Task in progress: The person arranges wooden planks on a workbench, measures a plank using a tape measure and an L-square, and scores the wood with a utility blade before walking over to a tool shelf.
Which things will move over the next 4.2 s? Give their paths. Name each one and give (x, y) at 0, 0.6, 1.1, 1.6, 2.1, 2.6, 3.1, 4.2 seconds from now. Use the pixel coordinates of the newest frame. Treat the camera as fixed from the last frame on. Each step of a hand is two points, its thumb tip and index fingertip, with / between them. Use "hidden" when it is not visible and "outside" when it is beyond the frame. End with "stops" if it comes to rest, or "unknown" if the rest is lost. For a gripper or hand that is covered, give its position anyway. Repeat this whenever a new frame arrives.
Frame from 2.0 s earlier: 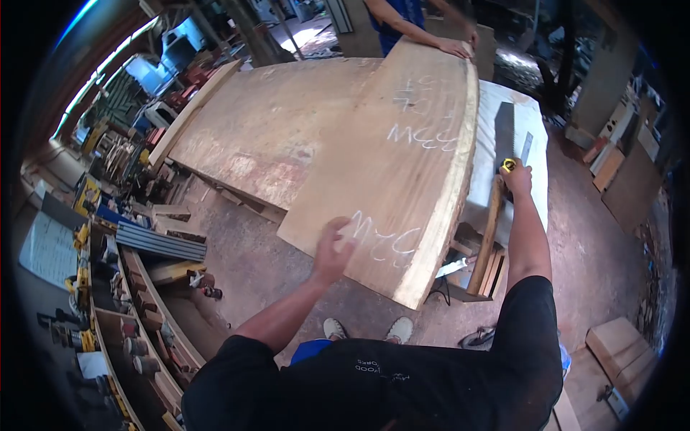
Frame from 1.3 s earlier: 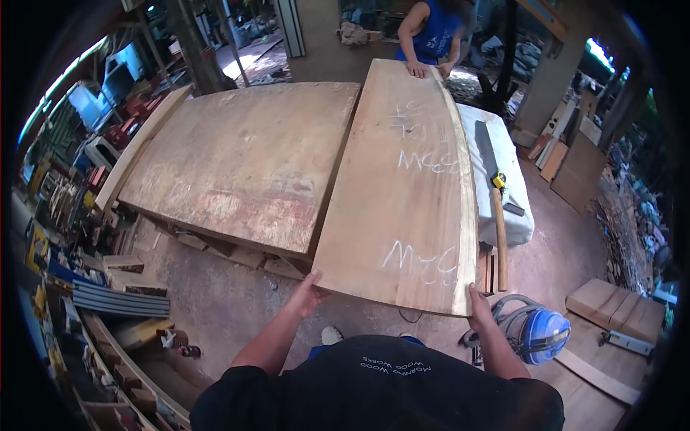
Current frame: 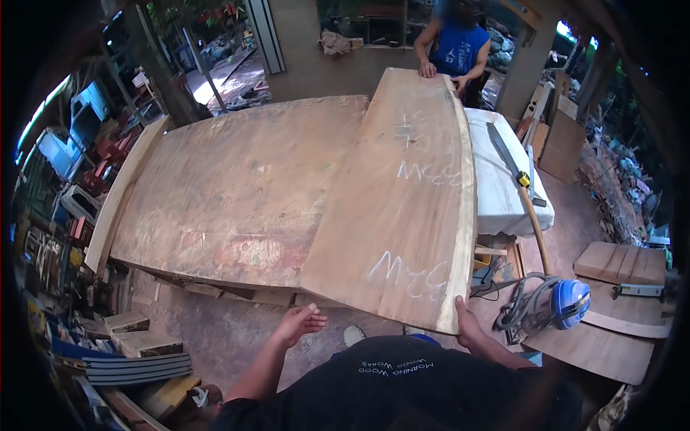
live-edge wooden slab with chalk writing: (401, 196) (404, 196) (401, 210) (379, 200) (381, 197) (353, 184) (350, 183) (348, 156)
small white piece of chalk: hidden hidden (278, 371) (237, 364) (238, 344) hidden hidden (425, 330)
left hand: (308, 304)/(315, 310) (268, 330)/(262, 330) (279, 370)/(272, 368) (237, 363)/(234, 361) (239, 342)/(236, 340) (220, 323)/(218, 323) (227, 313)/(225, 313) (430, 333)/(421, 326)
right hand: (459, 299)/(448, 306) (449, 305)/(439, 306) (449, 305)/(440, 305) (452, 303)/(443, 302) (447, 303)/(438, 305) (400, 301)/(393, 303) (383, 335)/(403, 333) (524, 373)/(528, 367)

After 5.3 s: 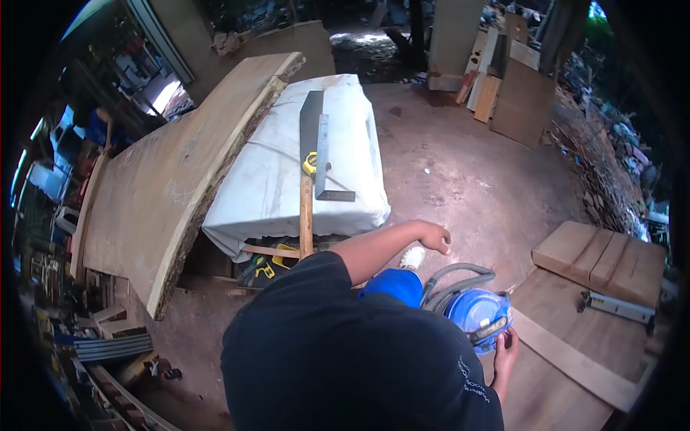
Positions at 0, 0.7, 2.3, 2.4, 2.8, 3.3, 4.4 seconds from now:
live-edge wooden slab with chalk writing: (194, 162) (194, 162) (221, 156) (224, 160) (234, 166) (227, 158) (182, 166)
small white piece of chalk: (447, 251) (435, 91) hidden hidden hidden hidden hidden
left hand: (448, 255)/(448, 241) (436, 90)/(430, 90) (294, 61)/(293, 71) (292, 61)/(291, 73) (290, 62)/(289, 74) (286, 65)/(287, 75) (212, 78)/(217, 85)
right hand: (500, 335)/(507, 327) (511, 140)/(512, 139) (357, 40)/(353, 41) (320, 41)/(317, 42) (248, 61)/(252, 70) (234, 58)/(238, 70) (230, 67)/(233, 68)

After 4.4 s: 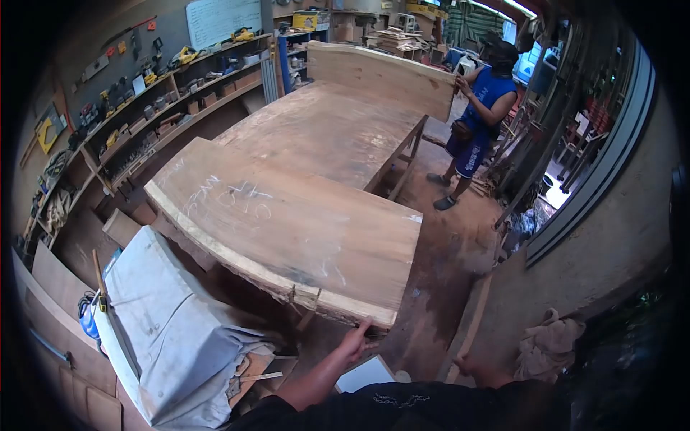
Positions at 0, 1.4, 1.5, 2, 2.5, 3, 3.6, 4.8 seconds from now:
live-edge wooden slab with chalk writing: (289, 226) (266, 199) stops
left hand: (368, 318)/(372, 323) outside outside outside outside (100, 417)/(102, 416) (74, 341)/(77, 341) (112, 238)/(116, 237)
right hand: (453, 358)/(460, 360) outside outside outside outside/(137, 428) (84, 379)/(86, 372) (69, 330)/(73, 325) (85, 237)/(91, 234)

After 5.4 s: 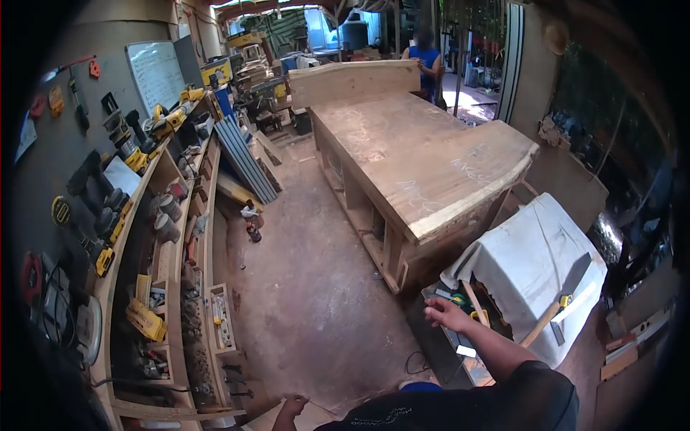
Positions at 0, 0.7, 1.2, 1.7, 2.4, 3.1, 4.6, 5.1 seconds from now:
live-edge wooden slab with chalk writing: (464, 178) (460, 185) (463, 186) (464, 189) (443, 183) (427, 190) (412, 177) (416, 162)
left hand: (310, 398)/(305, 399) (265, 314)/(261, 318) (309, 195)/(310, 197) (372, 161)/(371, 156) (357, 148)/(362, 152) (345, 159)/(343, 167) (333, 149)/(336, 149) (341, 154)/(338, 148)
right hand: (427, 310)/(426, 302) (426, 226)/(428, 234) (428, 227)/(430, 236) (439, 228)/(438, 244) (394, 205)/(391, 223) (362, 217)/(363, 236) (369, 202)/(370, 217) (520, 288)/(529, 299)

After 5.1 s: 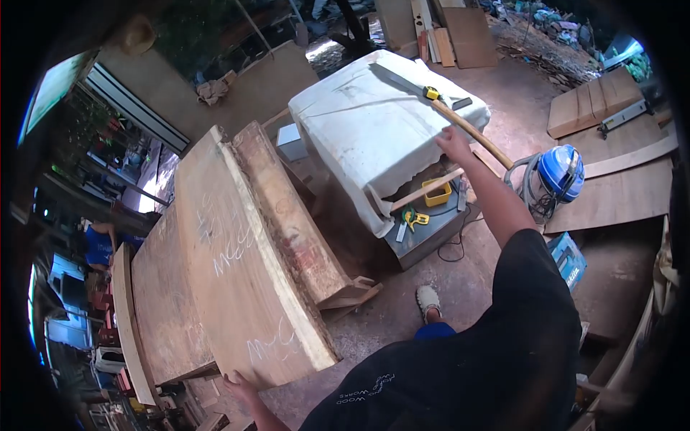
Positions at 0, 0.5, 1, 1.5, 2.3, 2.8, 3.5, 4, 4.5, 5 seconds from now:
hand saw with long wooden handle: (442, 106) (442, 106) (416, 87) (414, 77) (171, 364) (158, 355) (159, 337) (127, 349) stops
yellow tape measure: (431, 94) (431, 94) (429, 91) (429, 85) (176, 340) (156, 354) (174, 324) stops
metal L-square: (450, 99) (450, 99) (425, 77) (420, 67) (150, 362) hidden hidden (139, 330) (143, 400) (147, 407)
left hand: (235, 371)/(224, 373) (271, 383)/(253, 385) (281, 384)/(267, 388) (280, 413)/(270, 418) outside outside outside outside (147, 399)/(151, 395) (149, 406)/(150, 402)
right hand: (434, 140)/(444, 130) (436, 106)/(428, 83) (431, 98)/(427, 82) (433, 94)/(425, 77) (191, 343)/(166, 333) (163, 357)/(149, 352) (177, 330)/(167, 321) (161, 340)/(153, 328) (151, 391)/(149, 389) (153, 402)/(150, 403)

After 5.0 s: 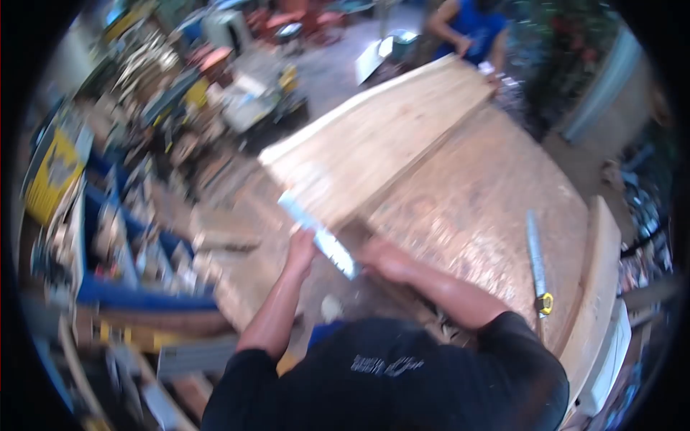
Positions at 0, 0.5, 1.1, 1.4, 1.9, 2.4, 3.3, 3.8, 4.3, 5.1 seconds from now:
metal L-square: (320, 237) (301, 212) (307, 211) (309, 209) stops
small white piece of chalk: hidden (291, 222) (300, 224) (303, 225) (305, 225) hidden hidden hidden hidden hidden
left hand: (311, 229)/(322, 226) (310, 228)/(300, 215) (328, 243)/(307, 223) (331, 243)/(308, 223) (329, 242)/(310, 222) (330, 238)/(302, 210) stops
right hand: (367, 270)/(354, 258) (345, 232)/(332, 227) (344, 232)/(336, 226) (345, 231)/(336, 224) (349, 227)/(337, 223) (348, 224)/(337, 223) (353, 223)/(345, 215) (354, 222)/(346, 214) (357, 221)/(351, 209) (356, 219)/(350, 207)

